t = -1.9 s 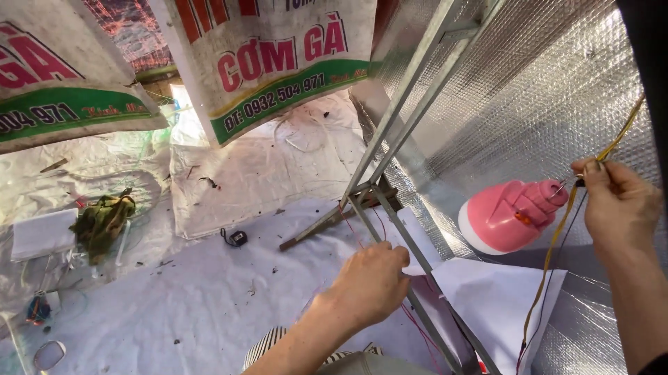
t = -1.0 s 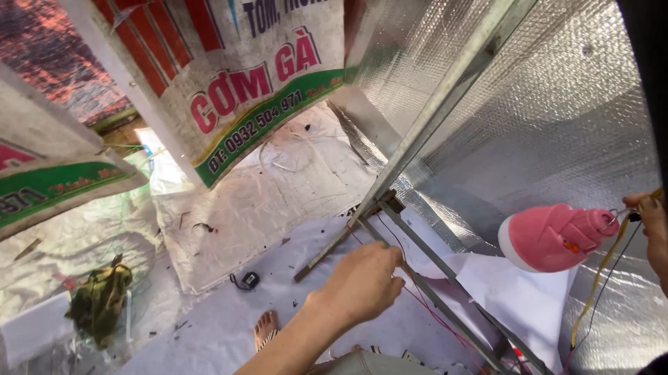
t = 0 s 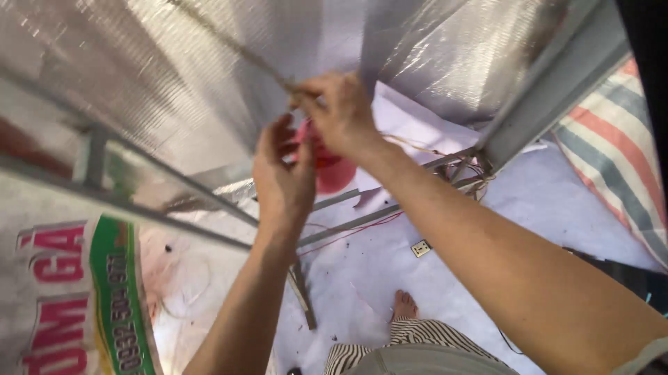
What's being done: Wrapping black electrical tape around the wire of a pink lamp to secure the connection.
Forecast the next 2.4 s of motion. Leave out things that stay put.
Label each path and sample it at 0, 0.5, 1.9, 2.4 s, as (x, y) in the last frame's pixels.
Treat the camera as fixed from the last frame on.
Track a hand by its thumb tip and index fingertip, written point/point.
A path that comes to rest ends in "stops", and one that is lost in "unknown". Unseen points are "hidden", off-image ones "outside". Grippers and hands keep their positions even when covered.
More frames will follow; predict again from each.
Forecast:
pink and white lamp: (328, 167) (324, 161) (332, 148) (339, 148)
yellow electrical wire: (287, 85) (288, 92) (311, 73) (315, 73)
left hand: (310, 137)/(291, 117) (309, 112)/(294, 104) (329, 93)/(333, 87) (331, 95)/(328, 84)
right hand: (294, 99)/(292, 99) (298, 102)/(296, 99) (315, 83)/(313, 69) (318, 82)/(317, 66)

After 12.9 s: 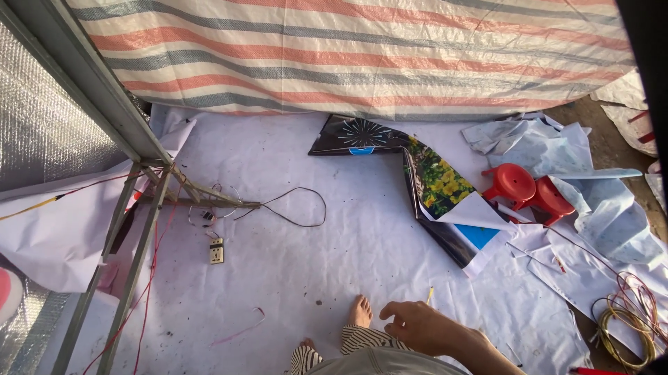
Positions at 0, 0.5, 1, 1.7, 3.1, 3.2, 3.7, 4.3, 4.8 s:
pink and white lamp: hidden hidden outside outside outside outside outside outside (75, 309)
right hand: (391, 326)/(385, 323) (380, 323)/(373, 319) (268, 289)/(261, 284) outside outside outside outside outside (53, 333)/(63, 266)

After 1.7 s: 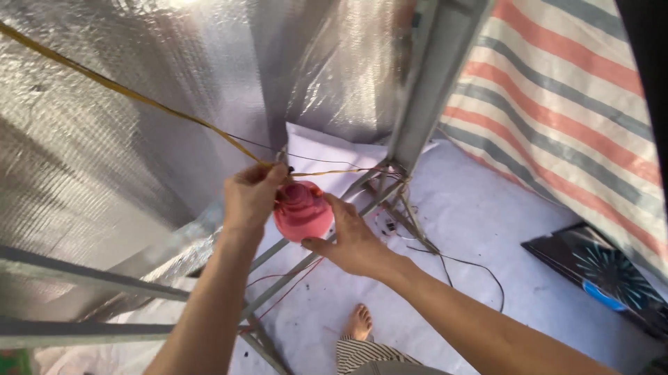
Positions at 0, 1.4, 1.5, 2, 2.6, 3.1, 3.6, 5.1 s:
pink and white lamp: (303, 211) (286, 207) (286, 205) (279, 228) (303, 243) (360, 250) (418, 319) outside
yellow electrical wire: (257, 160) (245, 142) (244, 143) (239, 145) (235, 136) (288, 136) stops
left hand: (281, 165)/(280, 166) (266, 167)/(270, 158) (266, 165)/(270, 160) (261, 163)/(266, 165) (263, 156)/(264, 152) (289, 176)/(262, 164) (419, 269)/(428, 257) (460, 333)/(454, 324)
right hand: (300, 236)/(320, 188) (260, 230)/(289, 182) (259, 225)/(289, 180) (257, 220)/(275, 199) (297, 259)/(292, 215) (355, 263)/(360, 209) (405, 346)/(425, 268) outside

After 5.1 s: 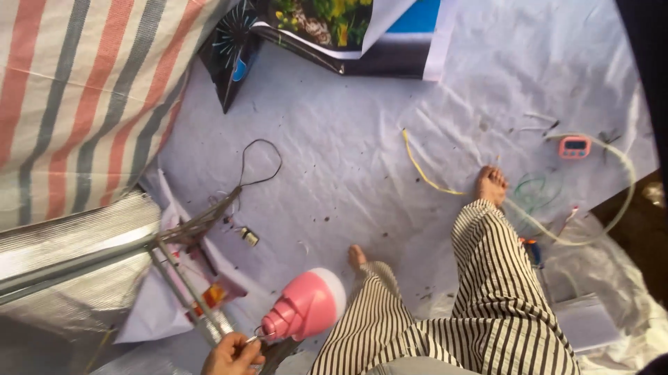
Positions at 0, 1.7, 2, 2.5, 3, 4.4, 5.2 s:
pink and white lamp: (306, 306) (287, 294) (261, 348) outside outside outside outside
black electrical tape roll: hidden hidden (403, 201) outside outside outside outside
left hand: (255, 347)/(251, 347) (255, 340)/(247, 341) outside outside outside outside outside
right hand: (526, 181)/(527, 185) (591, 212)/(597, 220) (406, 219)/(414, 214) outside outside outside outside

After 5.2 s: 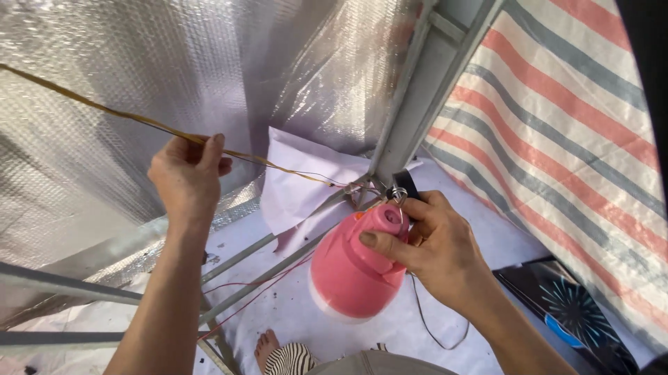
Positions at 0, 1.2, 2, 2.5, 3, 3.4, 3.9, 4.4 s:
pink and white lamp: (359, 264) (242, 240) (266, 248) (244, 233) (248, 244) (244, 248) (228, 227) (225, 220)
black electrical tape roll: (406, 189) (280, 104) (237, 123) (261, 119) (268, 135) (266, 146) (261, 151) (276, 138)
yellow electrical wire: (198, 140) (170, 150) (170, 150) (167, 114) (180, 125) (177, 144) (179, 147) (161, 148)
left hand: (219, 140)/(217, 143) (273, 255)/(211, 182) (198, 239)/(228, 166) (182, 119)/(191, 107) (197, 140)/(212, 121) (222, 162)/(219, 143) (217, 162)/(219, 142) (198, 162)/(202, 145)
right hand: (367, 243)/(378, 220) (265, 138)/(253, 124) (232, 151)/(235, 158) (208, 149)/(236, 150) (224, 182)/(244, 163) (218, 202)/(236, 171) (229, 203)/(235, 170) (263, 151)/(270, 141)

